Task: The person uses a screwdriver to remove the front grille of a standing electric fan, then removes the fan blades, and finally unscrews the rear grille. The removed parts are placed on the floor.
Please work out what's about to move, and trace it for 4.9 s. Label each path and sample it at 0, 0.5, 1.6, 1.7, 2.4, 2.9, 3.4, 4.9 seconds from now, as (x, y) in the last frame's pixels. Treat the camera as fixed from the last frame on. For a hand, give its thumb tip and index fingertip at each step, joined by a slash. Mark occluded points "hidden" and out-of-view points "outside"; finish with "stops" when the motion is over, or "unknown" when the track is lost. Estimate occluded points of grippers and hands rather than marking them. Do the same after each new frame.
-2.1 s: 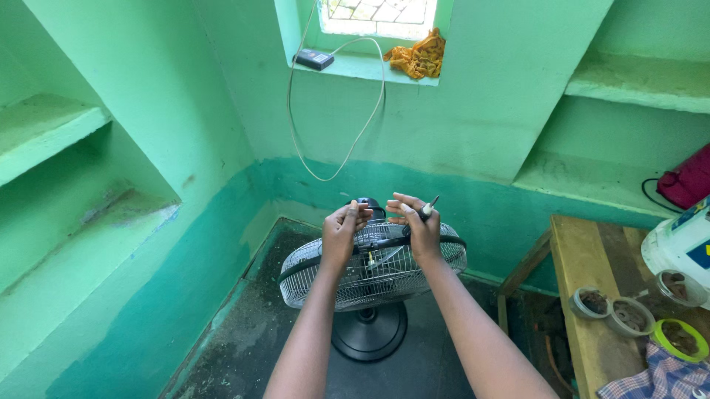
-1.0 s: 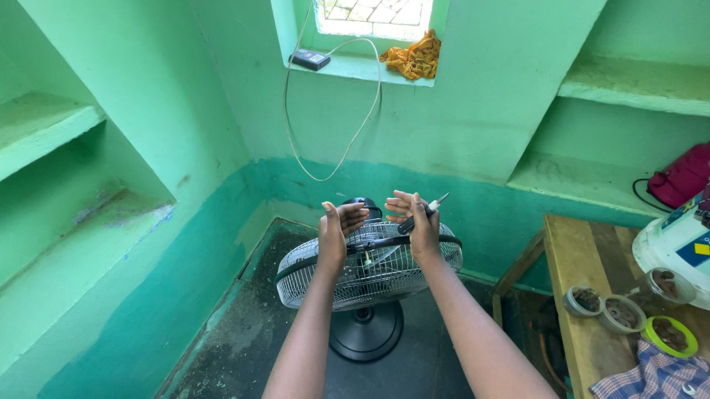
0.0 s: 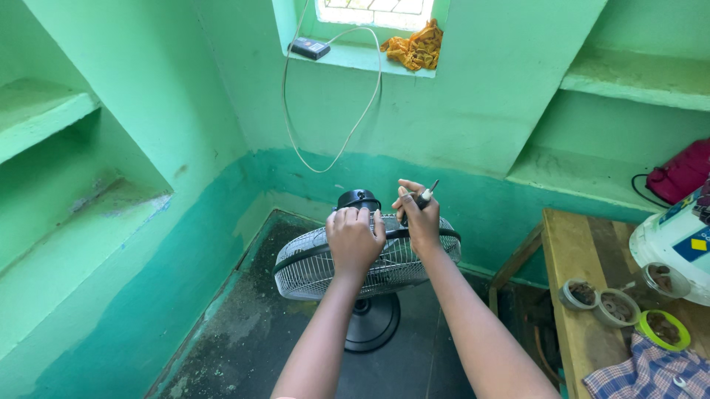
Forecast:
black-handled screwdriver: (417, 206) (412, 216) (395, 224) (394, 226) (395, 228) (394, 229) (399, 238) (392, 228)
left hand: (378, 214)/(367, 217) (385, 239)/(362, 213) (385, 237)/(361, 213) (384, 237)/(361, 212) (384, 240)/(362, 215) (375, 251)/(362, 215) (374, 245)/(355, 213) (375, 242)/(355, 211)
right hand: (401, 191)/(400, 183) (404, 222)/(406, 205) (400, 227)/(398, 214) (393, 228)/(395, 218) (391, 236)/(393, 222) (395, 237)/(395, 222) (385, 239)/(403, 244) (396, 234)/(384, 223)

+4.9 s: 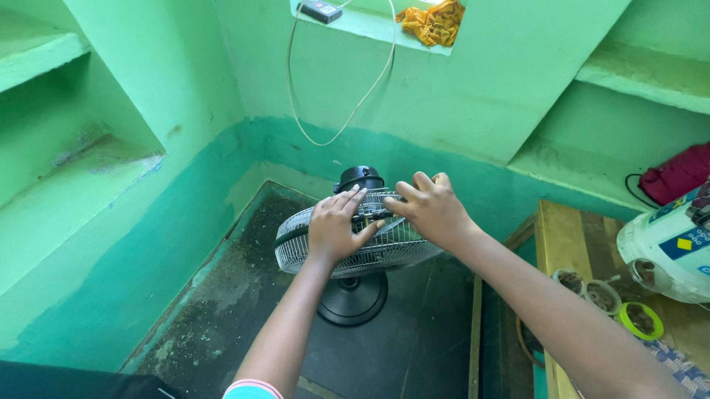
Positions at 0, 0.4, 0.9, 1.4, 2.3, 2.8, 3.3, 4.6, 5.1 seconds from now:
right hand: (404, 215)/(393, 203) (395, 214)/(411, 217) (396, 217)/(403, 206) (397, 205)/(419, 217) (392, 221)/(410, 210) (398, 214)/(410, 213) (394, 217)/(402, 203) stops

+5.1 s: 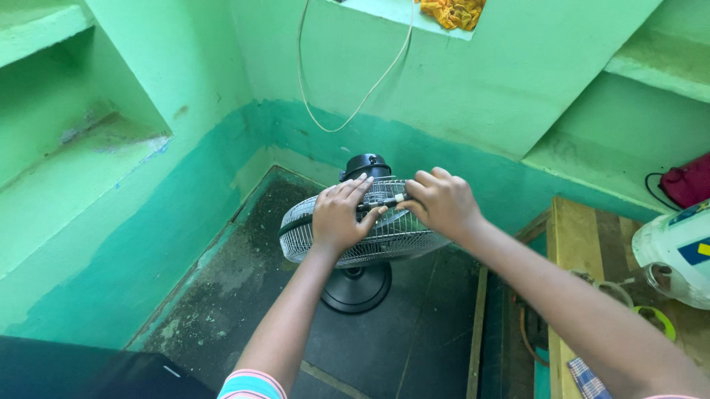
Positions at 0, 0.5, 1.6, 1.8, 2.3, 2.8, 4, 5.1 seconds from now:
right hand: (399, 205)/(414, 192) (412, 205)/(421, 213) (407, 201)/(409, 196) (399, 209)/(408, 196) (409, 207)/(416, 209) (398, 205)/(417, 209) (398, 200)/(417, 213) (406, 203)/(410, 204)

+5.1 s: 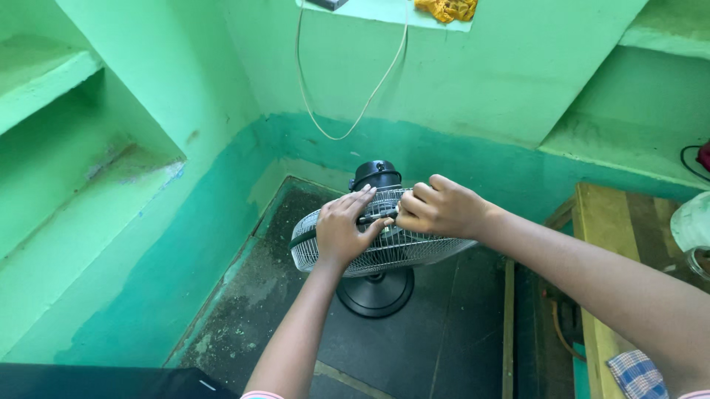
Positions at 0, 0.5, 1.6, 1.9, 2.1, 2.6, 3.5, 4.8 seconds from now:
black-handled screwdriver: (406, 213) (402, 212) (434, 236) (426, 260) (423, 249) (415, 243) (425, 278) (509, 320)
round wire front fan grille: (387, 246) (387, 246) (387, 246) (387, 246) (387, 246) (391, 246) (399, 259) (421, 314)
black pedestal fan: (378, 212) (378, 209) (376, 216) (378, 218) (379, 219) (381, 216) (384, 216) (389, 222)
left hand: (389, 219)/(373, 188) (386, 219)/(371, 187) (385, 218)/(371, 190) (386, 216)/(373, 191) (386, 217)/(373, 190) (386, 212)/(378, 203) (387, 207)/(387, 197) (432, 349)/(421, 324)
right hand: (408, 210)/(413, 211) (404, 217)/(405, 214) (422, 231)/(419, 203) (412, 250)/(413, 227) (404, 245)/(415, 224) (416, 250)/(404, 240) (426, 267)/(432, 265) (491, 324)/(479, 290)

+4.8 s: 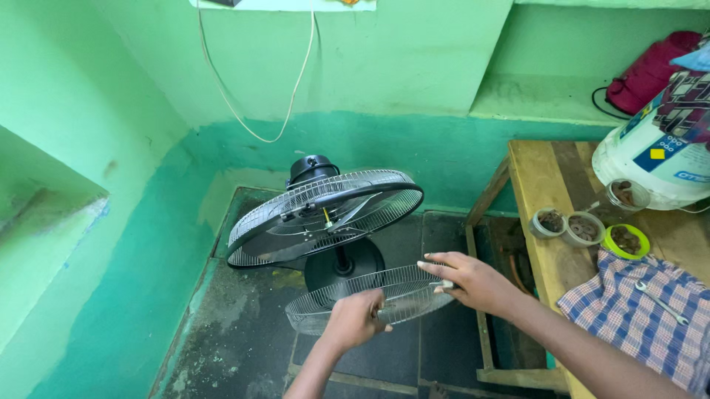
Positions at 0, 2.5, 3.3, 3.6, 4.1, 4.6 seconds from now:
black-handled screwdriver: (453, 285) (412, 305) (299, 230) (289, 226) (271, 239) (277, 239)
round wire front fan grille: (374, 299) (416, 266) (414, 277) stops
black pedestal fan: (326, 217) (349, 207) (304, 207) (312, 201) (327, 201) (328, 200)
small bluish plastic container: (548, 223) (548, 223) (548, 223) (548, 223) (535, 231) hidden
left hand: (390, 331)/(375, 309) (290, 221)/(293, 199) (286, 203)/(309, 194) (249, 181)/(295, 203) (239, 186)/(277, 220) (244, 186)/(280, 221)
right hand: (439, 293)/(421, 264) (410, 303)/(410, 303) (297, 238)/(302, 220) (399, 228)/(404, 207) (522, 238)/(524, 214) (534, 258)/(540, 233)

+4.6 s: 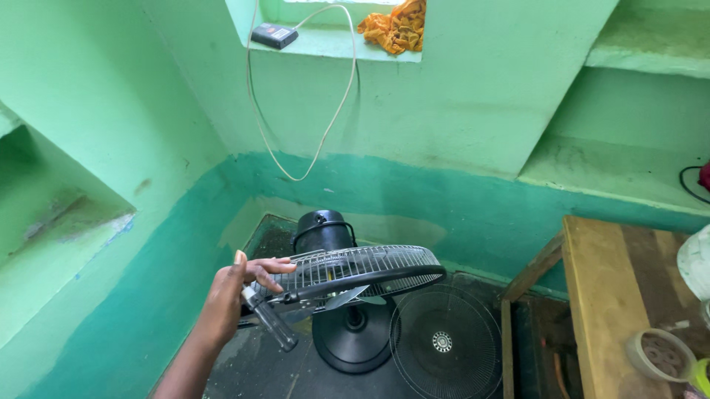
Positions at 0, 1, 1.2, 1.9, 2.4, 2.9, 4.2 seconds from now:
black-handled screwdriver: (264, 314) (292, 309) (305, 300) (358, 282) (363, 285) (358, 301) (364, 296)
black pedestal fan: (332, 274) (310, 282) (297, 293) (301, 292) (308, 293) (306, 292) (313, 289)
black fan grille rim ring: (335, 285) (335, 285) (335, 285) (318, 271) (321, 278) (322, 285) (326, 275)
left hand: (237, 248)/(275, 288) (257, 250)/(302, 270) (250, 257)/(300, 266) (300, 296)/(301, 272) (300, 303)/(292, 283) (304, 305)/(292, 287) (264, 300)/(268, 289)
right hand: (594, 367)/(606, 336) (287, 327)/(299, 293) (303, 321)/(308, 296) (365, 289)/(366, 265) (374, 291)/(370, 273) (385, 297)/(371, 278) (389, 279)/(377, 263)

